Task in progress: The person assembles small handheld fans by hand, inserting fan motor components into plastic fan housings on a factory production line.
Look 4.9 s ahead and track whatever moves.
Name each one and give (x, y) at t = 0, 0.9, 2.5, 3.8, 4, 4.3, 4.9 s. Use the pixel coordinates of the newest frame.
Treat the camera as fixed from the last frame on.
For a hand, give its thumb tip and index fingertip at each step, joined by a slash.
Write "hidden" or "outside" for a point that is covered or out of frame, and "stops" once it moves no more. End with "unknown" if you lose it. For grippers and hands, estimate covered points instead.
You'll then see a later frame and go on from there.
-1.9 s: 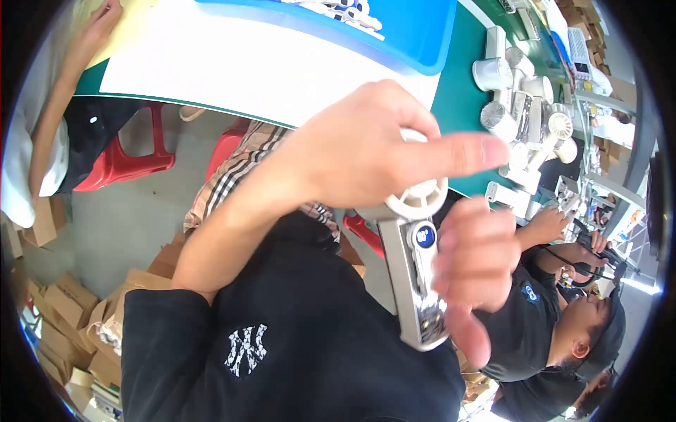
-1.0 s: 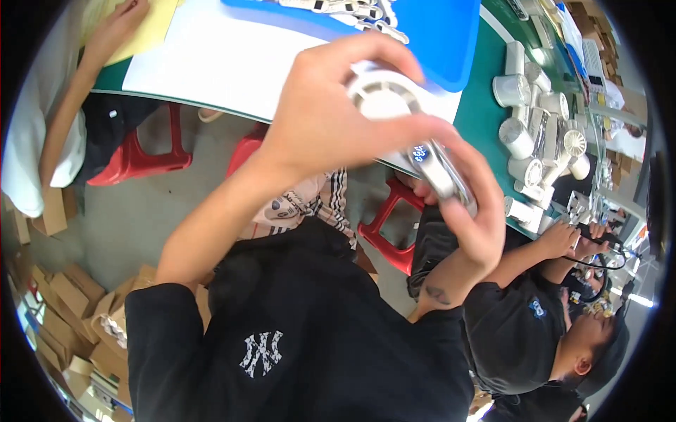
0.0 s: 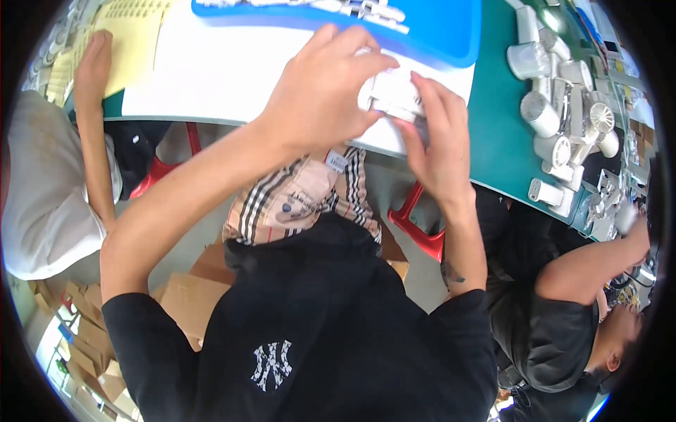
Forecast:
white handheld fan: (391, 95) (392, 88) outside stops
white handheld fan: hidden hidden outside (381, 96) (379, 93) (387, 92) (387, 92)
small white fan cover plate with black dot: hidden hidden hidden (460, 3) (458, 34) (435, 59) (451, 48)
right hand: (396, 122)/(409, 76) (397, 107)/(412, 64) unknown

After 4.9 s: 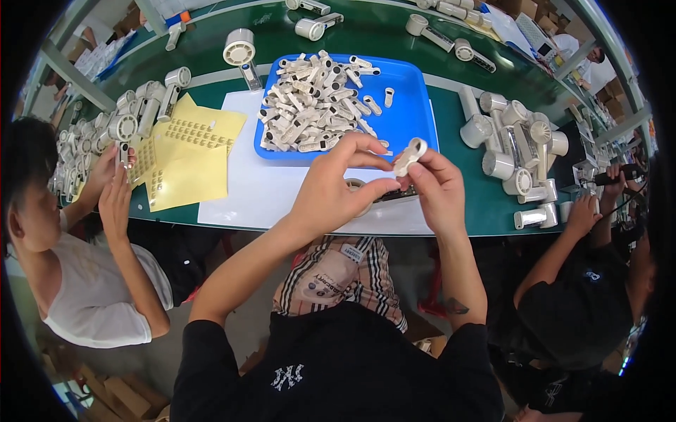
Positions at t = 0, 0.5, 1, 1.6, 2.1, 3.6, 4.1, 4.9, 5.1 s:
white handheld fan: (382, 194) (378, 193) (379, 196) (382, 210) (392, 188) (322, 36) stops
white handheld fan: (429, 31) (429, 31) hidden hidden hidden (395, 33) (388, 39) (375, 196) (361, 214)
small white fan cover plate with black dot: (410, 156) (391, 187) (388, 193) hidden hidden hidden hidden hidden hidden
left hand: (387, 187)/(380, 153) (371, 206)/(382, 175) (373, 205)/(378, 185) (366, 217)/(376, 196) (376, 203)/(380, 167) (384, 36)/(390, 22) (377, 48)/(380, 33) (372, 200)/(362, 182) (365, 221)/(351, 208)
right hand: (406, 168)/(401, 158) (399, 199)/(394, 185) (396, 200)/(397, 193) (383, 224)/(383, 186) (398, 209)/(416, 159) (434, 205)/(434, 198) (432, 208)/(433, 202) (373, 117)/(375, 110) (384, 115)/(385, 110)

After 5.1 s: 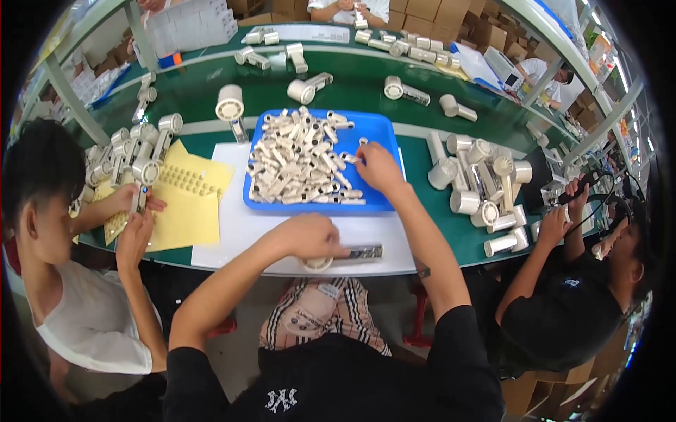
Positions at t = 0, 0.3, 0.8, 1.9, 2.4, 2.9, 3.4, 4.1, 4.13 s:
white handheld fan: (340, 254) (361, 237) (362, 236) (364, 246) (364, 249) (375, 254) (344, 253) (352, 255) (352, 256)
small white fan cover plate with black dot: (350, 158) (368, 163) (368, 227) hidden hidden hidden hidden hidden hidden
left hand: (344, 260)/(331, 249) (355, 258)/(349, 225) (359, 247)/(355, 222) (357, 253)/(361, 239) (361, 257)/(364, 231) (370, 263)/(369, 243) (343, 264)/(346, 242) stops
right hand: (360, 164)/(361, 158) (377, 173)/(375, 163) (381, 235)/(376, 224) (382, 250)/(381, 234) (372, 253)/(367, 230) (382, 263)/(377, 236) (353, 268)/(355, 235) stops

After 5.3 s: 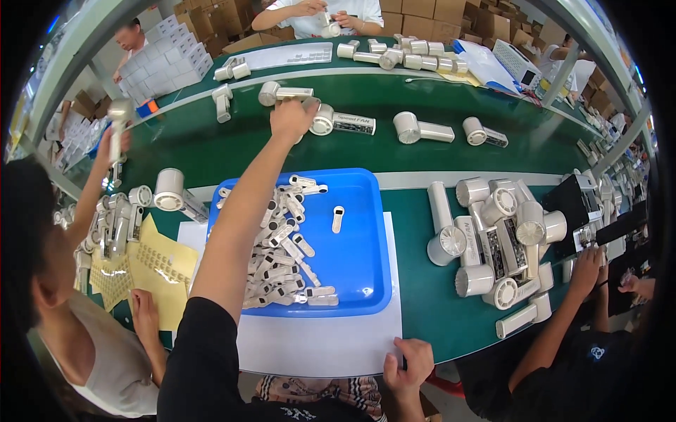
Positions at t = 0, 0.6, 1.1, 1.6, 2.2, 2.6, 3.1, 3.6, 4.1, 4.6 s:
white handheld fan: (296, 129) (269, 130) hidden hidden hidden hidden hidden hidden hidden hidden
white handheld fan: (341, 121) (340, 133) (332, 337) (358, 330) (336, 333) (339, 336) (354, 338) (344, 336) (345, 336) (357, 339)
small white fan cover plate with black dot: (337, 219) (337, 219) (348, 205) (385, 315) (340, 346) (330, 348) (346, 350) (349, 347) (358, 347) (369, 350)
left hand: (319, 107)/(299, 100) (330, 158)/(323, 132) (323, 348)/(318, 327) (353, 351)/(353, 312) (330, 346)/(334, 325) (331, 346)/(335, 327) (342, 347)/(349, 330) (341, 349)/(346, 331) (338, 348)/(348, 328) (340, 348)/(353, 329)
right hand: (386, 351)/(397, 340) (368, 245)/(371, 237) (345, 209)/(339, 195) (400, 318)/(395, 289) (352, 338)/(349, 327) (351, 350)/(347, 337) (364, 349)/(362, 336) (347, 350)/(360, 334) (346, 348)/(363, 336) (370, 345)/(381, 332)

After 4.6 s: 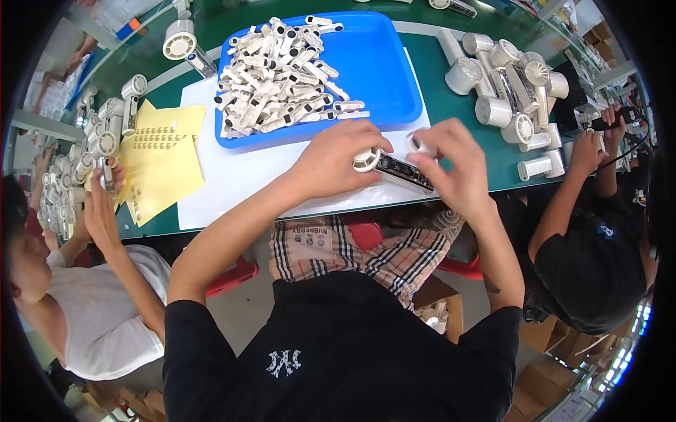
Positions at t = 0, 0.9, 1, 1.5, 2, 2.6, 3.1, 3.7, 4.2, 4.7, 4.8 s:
white handheld fan: (391, 168) (379, 163) (379, 164) (382, 170) (393, 168) (390, 174) (392, 197) (392, 182) outside outside outside
small white fan cover plate with black dot: (420, 145) (393, 163) (393, 163) (401, 164) (406, 167) (402, 170) hidden hidden hidden hidden hidden
left hand: (374, 180)/(386, 153) (380, 180)/(390, 155) (378, 178)/(389, 154) (381, 180)/(390, 155) (384, 178)/(394, 156) (384, 175)/(395, 154) (382, 197)/(395, 176) (380, 186)/(389, 155) outside outside (350, 1)/outside
right hand: (414, 153)/(424, 136) (404, 180)/(407, 169) (404, 175)/(409, 167) (410, 176)/(404, 159) (412, 179)/(410, 159) (423, 180)/(414, 163) (399, 205)/(398, 165) (393, 191)/(393, 156) (439, 169)/(451, 148) (453, 170)/(454, 163) (456, 165)/(457, 155)

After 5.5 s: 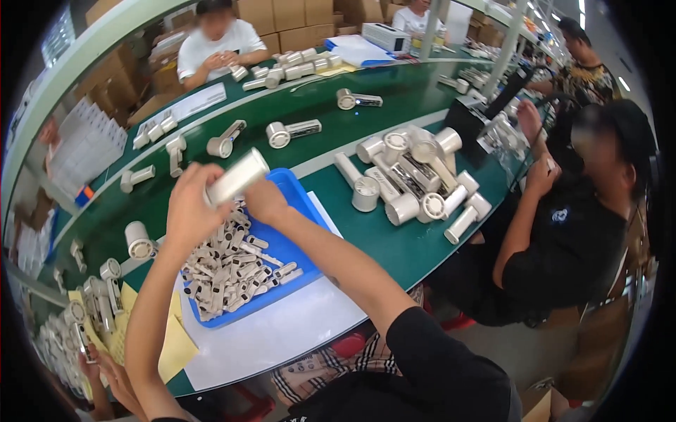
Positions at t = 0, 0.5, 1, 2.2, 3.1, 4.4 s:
white handheld fan: (227, 185) (319, 305) (326, 297) (330, 297) (331, 314) (206, 155)
small white fan cover plate with black dot: hidden (294, 198) (331, 282) (336, 294) hidden hidden
left hand: (223, 204)/(218, 177) (311, 325)/(311, 300) (321, 313)/(318, 284) (331, 307)/(325, 289) (330, 321)/(320, 305) (214, 154)/(197, 152)
right hand: (249, 204)/(245, 194) (303, 204)/(300, 195) (350, 290)/(340, 284) (349, 296)/(336, 288) (347, 319)/(327, 303) (367, 291)/(370, 272)

